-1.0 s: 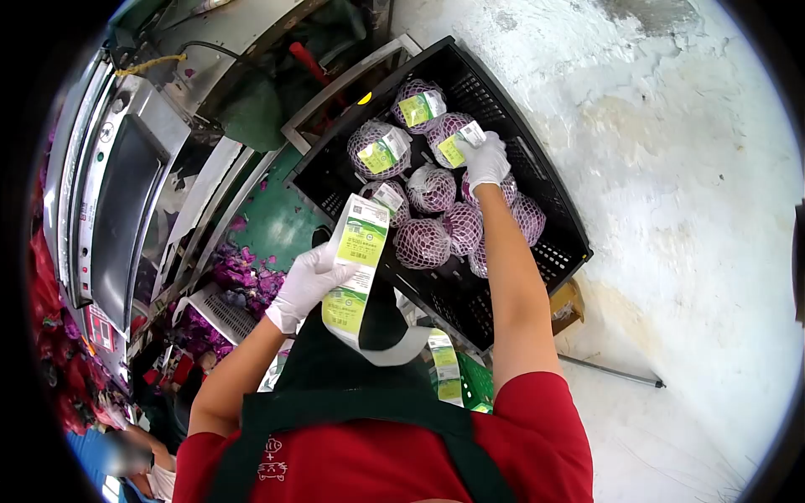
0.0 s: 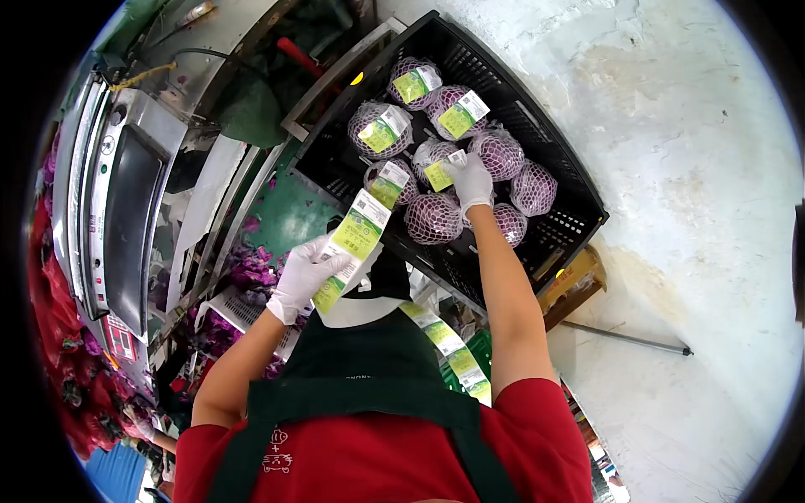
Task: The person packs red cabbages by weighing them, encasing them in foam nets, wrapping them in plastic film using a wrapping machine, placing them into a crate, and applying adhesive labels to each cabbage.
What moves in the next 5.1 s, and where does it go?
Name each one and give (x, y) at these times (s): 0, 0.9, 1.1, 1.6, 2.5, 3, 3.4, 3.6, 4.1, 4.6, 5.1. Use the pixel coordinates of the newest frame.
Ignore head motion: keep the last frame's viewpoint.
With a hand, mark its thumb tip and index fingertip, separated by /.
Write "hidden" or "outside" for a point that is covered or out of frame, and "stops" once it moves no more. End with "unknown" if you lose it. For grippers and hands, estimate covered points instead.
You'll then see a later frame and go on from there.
long strip of adhesive labels: (335, 284) (379, 325) (342, 280) (366, 283) (374, 296) (407, 313) (439, 289) (411, 285) (365, 287) (290, 284) (336, 332)
green and white label: (361, 225) (448, 196) (500, 157) stops
green and white label: hidden (410, 260) (361, 207) (386, 241) (537, 193) stops
green and white label: hidden hidden hidden hidden (397, 229) (402, 269) (501, 227) (510, 231) stops
green and white label: hidden hidden hidden hidden hidden hidden hidden hidden (369, 281) (263, 266) (419, 258)
left hand: (349, 260)/(351, 243) (398, 297)/(400, 288) (364, 252)/(365, 238) (386, 263)/(386, 203) (388, 266)/(391, 245) (425, 262)/(417, 266) (427, 305)/(426, 296) (407, 288)/(415, 278) (356, 297)/(359, 245) (243, 251)/(256, 234) (333, 348)/(337, 330)
right hand: (448, 161)/(466, 154) (469, 182)/(477, 184) (500, 155)/(522, 155) (418, 228)/(420, 232) (530, 194)/(553, 195) (452, 264)/(458, 264) (512, 234)/(527, 237) (489, 236)/(512, 222) (372, 308)/(364, 291) (353, 286)/(354, 277) (435, 253)/(440, 251)

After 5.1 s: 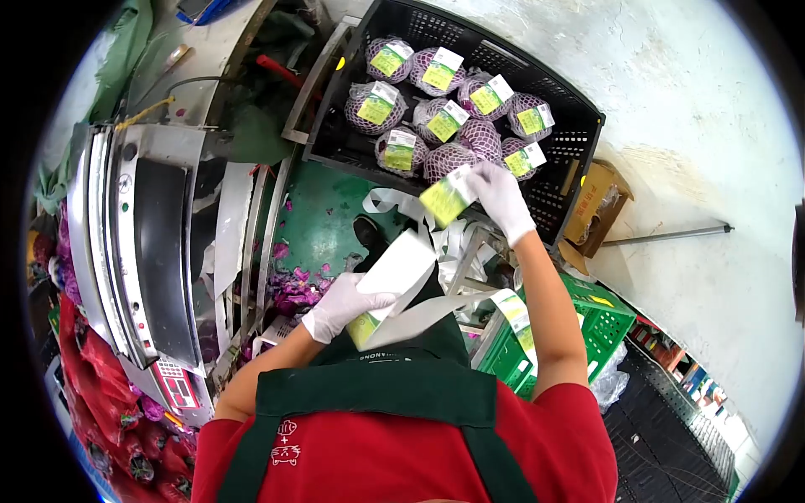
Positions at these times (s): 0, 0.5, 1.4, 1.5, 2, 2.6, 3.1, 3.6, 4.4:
long strip of adhesive labels: (392, 283) (378, 204) (422, 225) (434, 242) (446, 242) (440, 224) (474, 241) (520, 310) (590, 360)
green and white label: (449, 195) (456, 172) stops
green and white label: hidden hidden (431, 197) (441, 222) (486, 198) (484, 139) stops
left hand: (394, 297)/(393, 284) (384, 211)/(386, 209) (418, 200)/(409, 204) (435, 221)/(422, 225) (453, 246)/(445, 232) (444, 226)/(440, 225) (483, 231)/(481, 222) (530, 294)/(524, 296) (597, 349)/(596, 343)
right hand: (461, 181)/(465, 180) (407, 229)/(405, 208) (462, 200)/(452, 181) (473, 195)/(455, 193) (505, 175)/(502, 179) (481, 140)/(502, 126) (494, 214)/(484, 212) (586, 371)/(569, 337) (587, 372)/(627, 358)

